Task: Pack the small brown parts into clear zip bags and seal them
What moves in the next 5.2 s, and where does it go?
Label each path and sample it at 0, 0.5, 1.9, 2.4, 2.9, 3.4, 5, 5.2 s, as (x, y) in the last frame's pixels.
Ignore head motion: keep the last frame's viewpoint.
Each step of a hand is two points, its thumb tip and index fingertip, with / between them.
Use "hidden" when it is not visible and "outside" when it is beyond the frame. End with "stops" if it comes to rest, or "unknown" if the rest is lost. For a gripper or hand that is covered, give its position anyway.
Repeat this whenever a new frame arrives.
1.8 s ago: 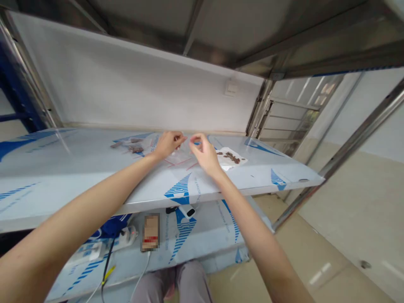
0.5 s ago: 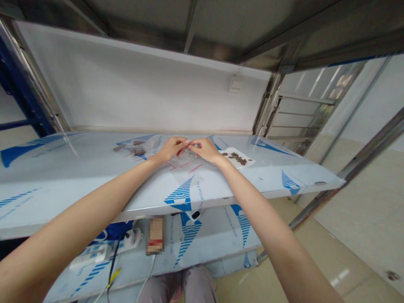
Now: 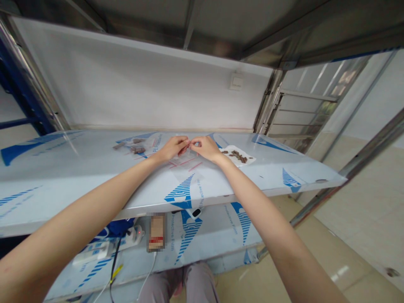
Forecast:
clear zip bag with red seal line: (186, 153) (187, 152) (188, 151) (189, 145) (187, 150) (190, 151) (198, 151) (197, 149)
left hand: (190, 141)/(184, 150) (191, 143)/(186, 151) (191, 143)/(188, 148) (187, 142)/(188, 148) (191, 146)/(186, 151) (192, 147)/(190, 153) (201, 155)/(203, 139) (200, 151)/(203, 139)

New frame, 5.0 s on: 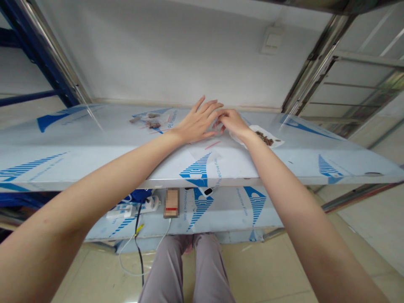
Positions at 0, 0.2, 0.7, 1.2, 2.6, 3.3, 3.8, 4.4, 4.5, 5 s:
clear zip bag with red seal line: (217, 127) (215, 125) (215, 125) (216, 125) (231, 112) (229, 119) (232, 116) (232, 119) stops
left hand: (220, 131)/(224, 113) (220, 128)/(223, 113) (221, 130)/(221, 113) (220, 131)/(222, 113) (242, 108)/(234, 93) (241, 115)/(233, 97) (245, 117)/(237, 98) stops

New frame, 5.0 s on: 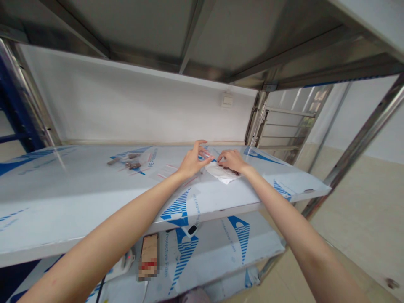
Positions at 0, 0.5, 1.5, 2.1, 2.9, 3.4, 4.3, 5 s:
right hand: (220, 161)/(218, 161) (210, 154)/(208, 153) (226, 167)/(226, 169) (213, 153)/(212, 151) (223, 165)/(221, 165) (218, 149)/(216, 148) (231, 163)/(230, 164) (230, 167)/(230, 168)

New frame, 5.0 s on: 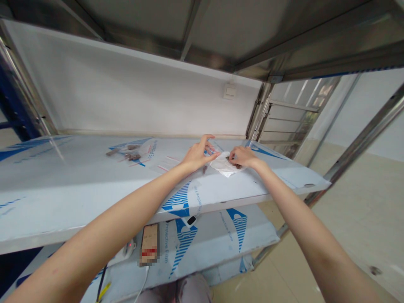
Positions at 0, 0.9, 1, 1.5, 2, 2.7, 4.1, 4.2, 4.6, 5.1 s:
left hand: (219, 154)/(215, 139) (221, 157)/(217, 140) (221, 156)/(217, 140) (220, 156)/(216, 140) (221, 156)/(217, 140) (221, 157)/(218, 141) (207, 144)/(207, 148) (207, 143)/(207, 148) (207, 144)/(207, 148) (209, 146)/(210, 149)
right hand: (231, 160)/(231, 161) (222, 144)/(219, 146) (228, 144)/(224, 145) (237, 164)/(235, 164) (230, 152)/(229, 154) (219, 150)/(219, 150) (213, 146)/(213, 142) (214, 145)/(214, 142) (216, 145)/(220, 140) (213, 147)/(217, 142)

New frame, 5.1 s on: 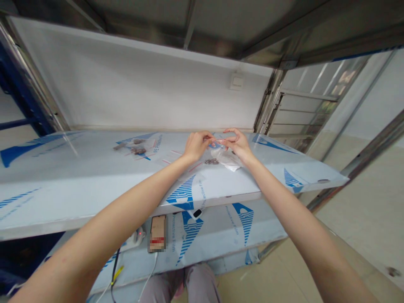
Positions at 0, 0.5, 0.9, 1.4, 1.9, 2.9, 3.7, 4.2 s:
clear zip bag with red seal line: hidden hidden hidden hidden (177, 159) (172, 158) (178, 146) (212, 143)
right hand: (219, 140)/(223, 135) (218, 141)/(222, 144) (218, 141)/(218, 142) (217, 142)/(217, 146) (228, 132)/(223, 132) (270, 139)/(267, 134) (263, 137)/(259, 135) (223, 142)/(219, 136)

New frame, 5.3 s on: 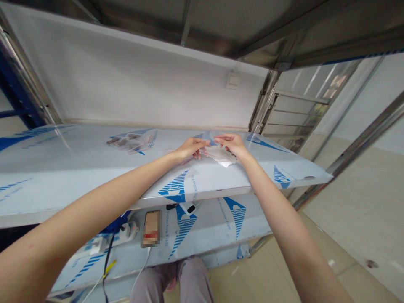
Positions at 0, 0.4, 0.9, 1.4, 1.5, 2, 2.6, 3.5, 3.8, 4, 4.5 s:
clear zip bag with red seal line: (212, 150) (214, 139) (209, 147) (210, 150) (210, 148) (211, 145) (215, 147) (213, 147) (211, 142) (218, 137) (217, 141)
left hand: (210, 145)/(211, 149) (208, 145)/(210, 149) (210, 146)/(205, 149) (208, 148)/(207, 149) (208, 147)/(208, 149) (204, 144)/(203, 147) (212, 151)/(216, 141) (214, 155)/(215, 138) (219, 146)/(216, 135) (224, 139)/(220, 133) (225, 141)/(221, 136)
right hand: (216, 140)/(215, 138) (221, 133)/(221, 127) (208, 145)/(207, 148) (208, 147)/(207, 149) (208, 147)/(208, 149) (214, 146)/(214, 148) (214, 147)/(207, 146) (219, 145)/(214, 143) (250, 147)/(248, 145) (248, 154)/(246, 152) (246, 154)/(245, 155)

